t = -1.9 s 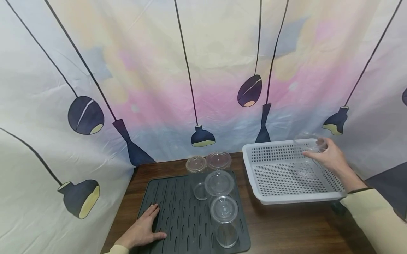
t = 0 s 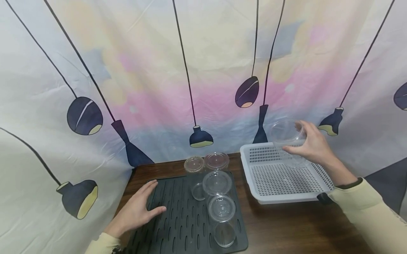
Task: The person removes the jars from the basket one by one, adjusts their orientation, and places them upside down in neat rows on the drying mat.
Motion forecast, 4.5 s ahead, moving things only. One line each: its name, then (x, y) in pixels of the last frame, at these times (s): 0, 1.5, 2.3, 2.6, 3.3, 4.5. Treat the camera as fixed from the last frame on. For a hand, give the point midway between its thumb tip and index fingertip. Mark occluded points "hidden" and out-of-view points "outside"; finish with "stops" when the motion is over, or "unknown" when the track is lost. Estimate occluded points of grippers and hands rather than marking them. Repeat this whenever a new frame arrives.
clear plastic jar: (291, 144) (278, 142) (269, 142) (265, 142) (258, 143) (246, 145)
left hand: (157, 194) (181, 161) (190, 151) (195, 149) unknown
right hand: (285, 135) (269, 137) (261, 139) (256, 141) (248, 142) (232, 147)

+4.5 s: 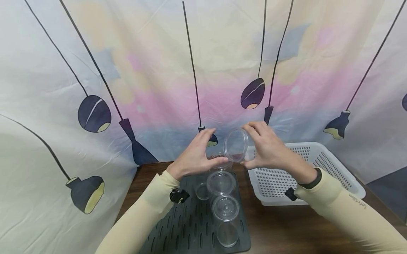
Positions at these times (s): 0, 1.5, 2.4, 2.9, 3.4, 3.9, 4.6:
clear plastic jar: (251, 145) (243, 147) (240, 147) (238, 148) (237, 147) stops
left hand: (217, 143) (224, 146) (224, 148) (221, 148) (218, 147) stops
right hand: (237, 148) (226, 152) (226, 152) (232, 146) (245, 137) (257, 129) (258, 131)

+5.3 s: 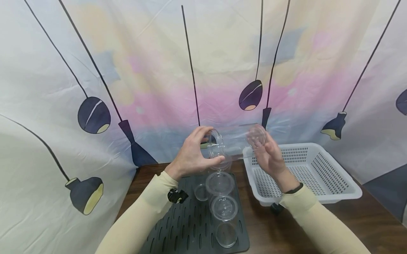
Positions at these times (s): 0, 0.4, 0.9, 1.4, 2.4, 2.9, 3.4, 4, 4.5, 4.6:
clear plastic jar: (238, 143) (238, 141) (239, 141) (237, 141) (232, 144) (225, 148) (218, 155) (210, 163) (207, 168) (207, 169)
left hand: (215, 143) (215, 143) (215, 143) (211, 142) (195, 148) (184, 152) (175, 158) (167, 175) (165, 186) (165, 188)
right hand: (255, 134) (254, 135) (253, 134) (252, 134) (247, 133) (242, 134) (236, 139) (224, 145) (218, 151) (218, 151)

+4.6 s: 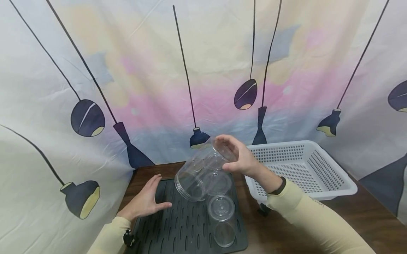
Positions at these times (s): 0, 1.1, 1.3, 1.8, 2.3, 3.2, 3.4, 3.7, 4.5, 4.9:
clear plastic jar: (202, 169) (198, 176) (197, 178) (196, 181) (196, 183) (192, 191) (192, 192) (192, 193) (191, 199) (192, 202)
left hand: (161, 189) (162, 212) (162, 215) unknown
right hand: (213, 152) (204, 159) (201, 161) (197, 165) (196, 167) (190, 176) (190, 178) (189, 180) (184, 186) (183, 191)

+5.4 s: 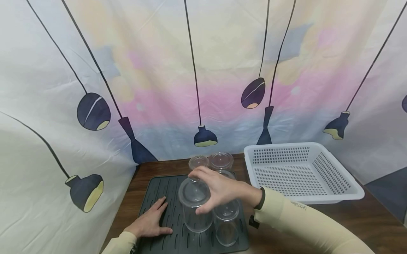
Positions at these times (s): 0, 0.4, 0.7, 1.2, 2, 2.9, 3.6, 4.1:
right hand: (186, 194) (185, 195) (185, 196) (184, 197) (184, 198) (184, 202) stops

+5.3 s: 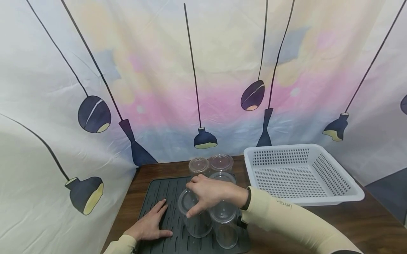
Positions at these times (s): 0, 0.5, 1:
right hand: (181, 201) (181, 198) (183, 193)

